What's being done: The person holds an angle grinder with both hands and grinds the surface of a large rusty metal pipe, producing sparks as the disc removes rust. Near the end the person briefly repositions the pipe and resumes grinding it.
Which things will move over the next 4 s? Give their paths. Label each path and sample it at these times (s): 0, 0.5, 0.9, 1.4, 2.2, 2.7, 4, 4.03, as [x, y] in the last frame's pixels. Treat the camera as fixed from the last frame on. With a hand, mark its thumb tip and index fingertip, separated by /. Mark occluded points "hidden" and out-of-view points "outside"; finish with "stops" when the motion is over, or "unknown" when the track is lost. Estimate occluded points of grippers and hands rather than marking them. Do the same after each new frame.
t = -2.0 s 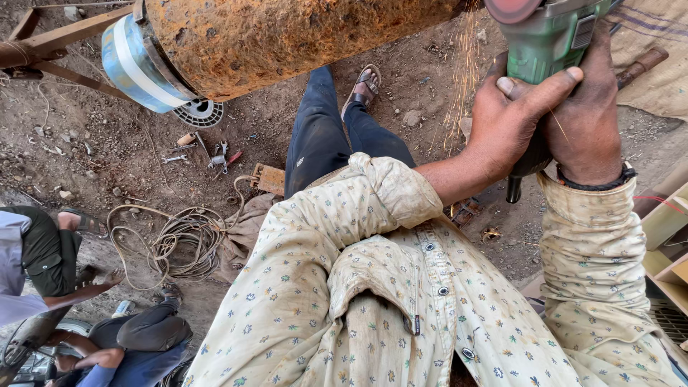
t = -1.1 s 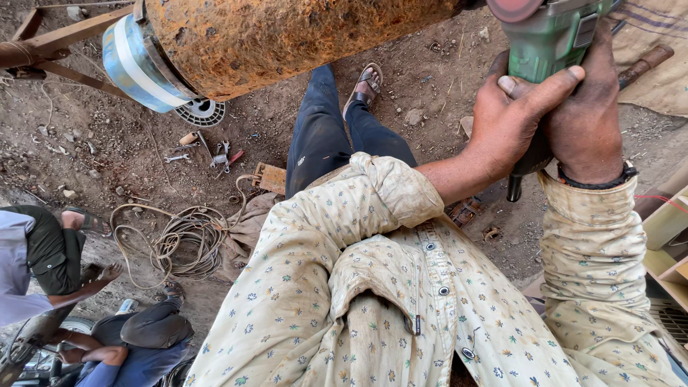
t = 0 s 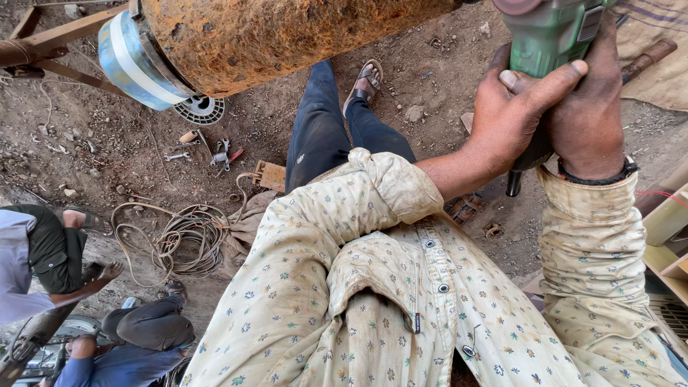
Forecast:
right hand: [508, 82]/[564, 26] [507, 83]/[568, 21] [511, 83]/[570, 22] [507, 80]/[571, 15] [506, 78]/[573, 9] [509, 81]/[573, 14] [505, 79]/[567, 18] [505, 80]/[567, 17]

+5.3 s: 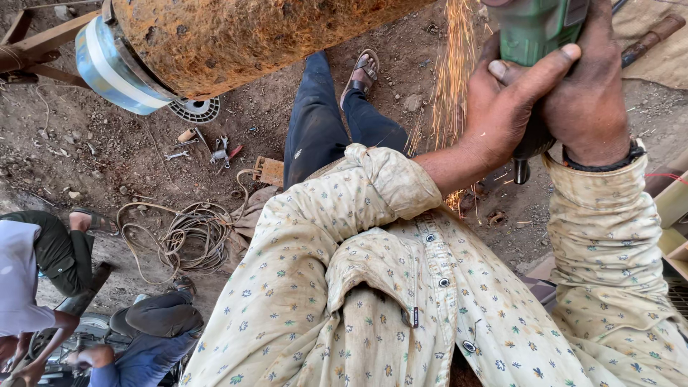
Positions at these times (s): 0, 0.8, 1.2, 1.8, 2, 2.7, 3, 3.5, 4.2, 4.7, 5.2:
right hand: [498, 68]/outside [501, 71]/outside [502, 73]/[560, 4] [503, 74]/[559, 4] [504, 75]/[565, 2] [508, 82]/[561, 13] [501, 78]/[559, 13] [507, 78]/[562, 19] [513, 76]/[566, 6] [506, 72]/[562, 3] [507, 72]/[560, 14]

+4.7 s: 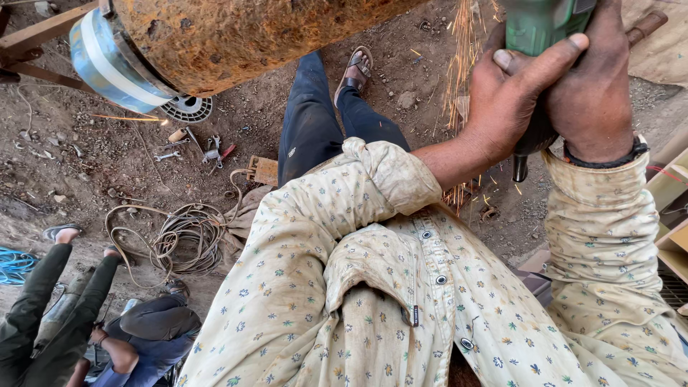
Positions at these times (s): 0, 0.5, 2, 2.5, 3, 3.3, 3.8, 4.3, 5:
right hand: [510, 66]/outside [511, 66]/[565, 9] [510, 64]/[558, 9] [506, 63]/outside [505, 64]/[561, 2] [511, 68]/outside [507, 61]/outside [509, 68]/[564, 2] [503, 77]/[562, 6]

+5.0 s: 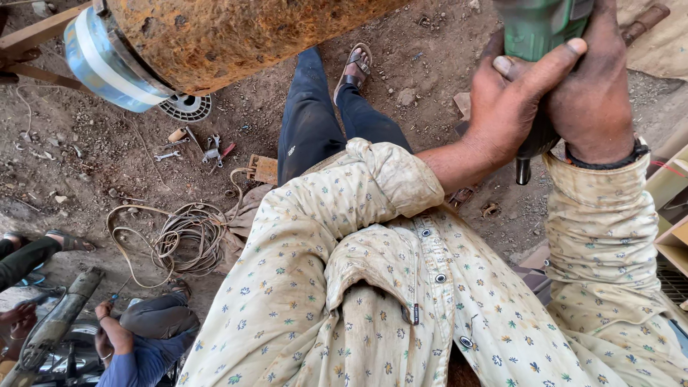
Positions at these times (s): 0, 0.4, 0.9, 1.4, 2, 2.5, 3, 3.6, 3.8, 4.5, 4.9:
green angle grinder: [541, 38] [564, 41] [595, 43] [582, 42] [563, 38] [561, 35] [564, 31] [568, 32] [566, 32] [570, 34] [573, 36]
left hand: [566, 53]/[541, 39] [594, 64]/[566, 40] [630, 67]/[587, 45] [621, 62]/[579, 43] [596, 59]/[563, 43] [589, 58]/[566, 40] [596, 52]/[570, 38] [595, 54]/[578, 36] [588, 59]/[578, 38] [592, 61]/[580, 41] [593, 63]/[585, 44]
right hand: [503, 72]/outside [539, 80]/[596, 16] [573, 87]/[630, 33] [554, 90]/[639, 11] [533, 82]/[616, 0] [527, 79]/outside [531, 77]/outside [536, 76]/outside [535, 78]/outside [539, 83]/outside [543, 85]/[648, 4]

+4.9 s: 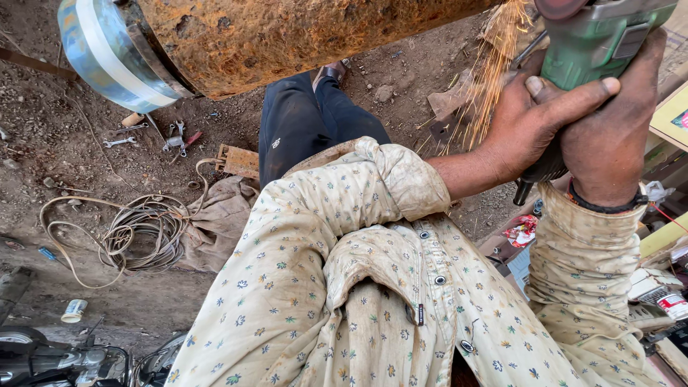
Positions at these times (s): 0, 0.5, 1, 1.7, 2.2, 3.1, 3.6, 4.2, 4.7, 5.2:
green angle grinder: [579, 65] [584, 57] [589, 54] [594, 47] [595, 44] [594, 41] [590, 45] [578, 53] stops
left hand: [599, 92]/[587, 72] [603, 85]/[596, 73] [611, 79]/[596, 60] [615, 78]/[609, 75] [611, 76]/[615, 64] [614, 72]/[609, 57] [609, 73]/[593, 50] [598, 79]/[586, 61] [601, 81]/[598, 77] [600, 84]/[590, 72]
right hand: [546, 105]/[648, 45] [550, 101]/[639, 38] [553, 101]/[653, 35] [558, 93]/[658, 25] [559, 94]/[669, 22] [559, 89]/[661, 17] [554, 92]/[654, 22] [541, 90]/[627, 21] [545, 96]/[618, 32] [541, 94]/[623, 32]

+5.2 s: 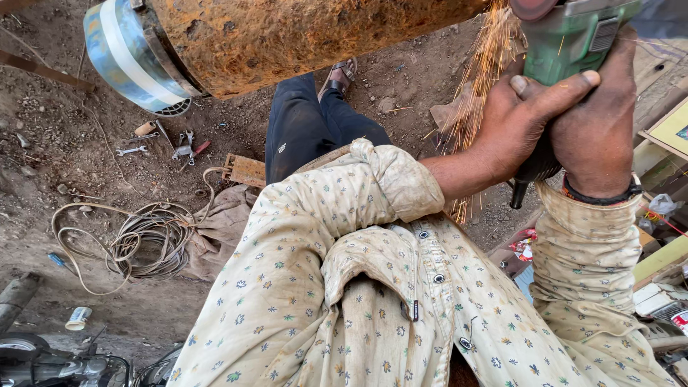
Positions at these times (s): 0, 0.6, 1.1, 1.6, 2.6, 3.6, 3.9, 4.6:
green angle grinder: [561, 60] [561, 61] [566, 60] [563, 57] [564, 53] [574, 43] stops
left hand: [583, 86]/[576, 77] [584, 83]/[566, 61] [587, 85]/[589, 81] [582, 82]/[573, 65] [592, 73]/[582, 58] [600, 64]/[602, 77] [599, 63]/[602, 66] [601, 64]/[591, 52]
right hand: [529, 97]/[603, 38] [526, 95]/[596, 36] [527, 93]/[600, 37] [530, 91]/[599, 27] [534, 89]/[597, 35] [543, 83]/[619, 9] [544, 82]/[614, 15] [547, 85]/[618, 17]

